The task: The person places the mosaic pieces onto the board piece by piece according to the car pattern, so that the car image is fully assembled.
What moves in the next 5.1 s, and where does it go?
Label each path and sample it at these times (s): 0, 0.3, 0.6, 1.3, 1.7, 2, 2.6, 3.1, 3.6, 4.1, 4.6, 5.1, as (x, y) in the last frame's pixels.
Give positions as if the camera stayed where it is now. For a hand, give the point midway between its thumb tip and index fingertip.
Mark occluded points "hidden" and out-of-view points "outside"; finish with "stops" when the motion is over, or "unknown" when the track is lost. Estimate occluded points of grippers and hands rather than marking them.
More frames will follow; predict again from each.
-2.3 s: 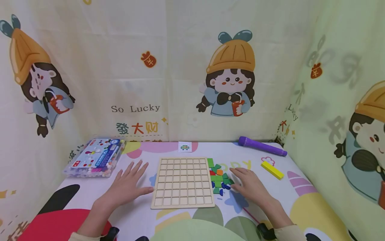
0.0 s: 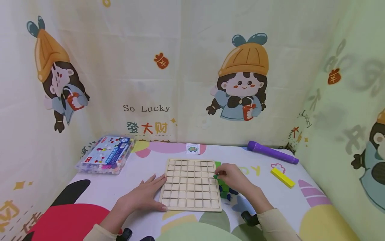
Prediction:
dark green quarter-circle tile: (215, 177) (205, 176) (196, 174) (184, 175) stops
light green square tile: (218, 163) (218, 163) (218, 163) (218, 163) (218, 163) (218, 163) (218, 164) (218, 164) (218, 164) (218, 164) (210, 164) (198, 170)
right hand: (217, 178) (206, 176) (196, 175) (183, 174) (184, 175) (184, 176) (204, 169) (218, 166) (219, 166) (218, 164) (210, 164) (198, 170)

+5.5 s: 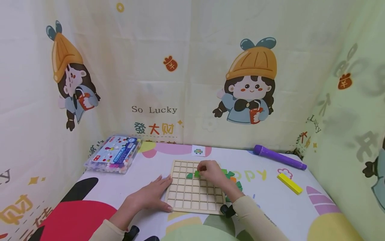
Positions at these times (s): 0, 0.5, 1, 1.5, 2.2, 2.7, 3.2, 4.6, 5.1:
dark green quarter-circle tile: (232, 173) (232, 173) (232, 173) (232, 173) (232, 173) (230, 170) (221, 167) (202, 175) (202, 176)
right hand: (198, 175) (197, 176) (205, 175) (223, 172) (232, 175) (229, 172) (219, 170) (201, 176) (200, 177)

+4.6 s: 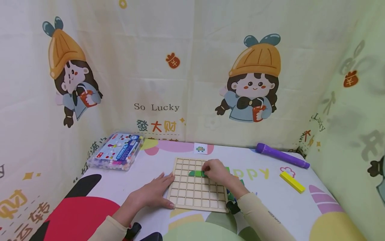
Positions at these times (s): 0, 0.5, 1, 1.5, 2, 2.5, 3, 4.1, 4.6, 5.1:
dark green quarter-circle tile: (230, 175) (230, 175) (230, 175) (230, 175) (230, 175) (230, 175) (229, 175) (228, 174) (217, 174) (199, 174)
right hand: (203, 174) (202, 175) (203, 175) (204, 176) (212, 173) (228, 171) (230, 177) (229, 177) (217, 175) (201, 175)

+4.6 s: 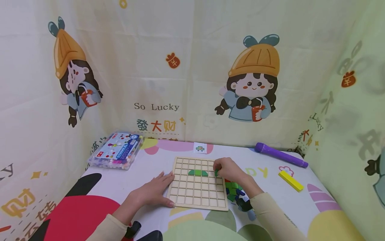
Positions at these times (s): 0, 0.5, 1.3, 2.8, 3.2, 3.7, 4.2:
dark green quarter-circle tile: (217, 173) (198, 173) (184, 177) stops
right hand: (216, 174) (200, 174) (184, 177) (212, 169) (225, 167) (227, 172) (227, 174)

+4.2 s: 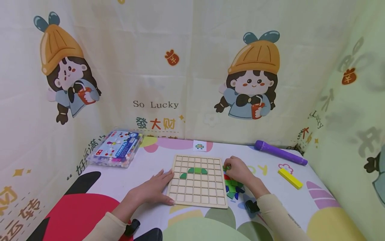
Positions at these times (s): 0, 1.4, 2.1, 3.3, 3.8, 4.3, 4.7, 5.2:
light green square tile: (226, 168) (197, 176) (190, 177) stops
right hand: (227, 172) (197, 179) (190, 179) (213, 175) (231, 177) (232, 179) (231, 180) (228, 179)

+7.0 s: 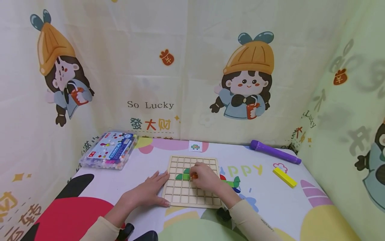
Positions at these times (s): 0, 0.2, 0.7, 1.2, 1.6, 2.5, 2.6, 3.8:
red tile: (223, 177) (223, 177) (223, 177) hidden hidden (221, 175) (221, 176) (207, 176)
right hand: (191, 181) (193, 180) (193, 180) (202, 179) (215, 176) (221, 178) (221, 178) (207, 176)

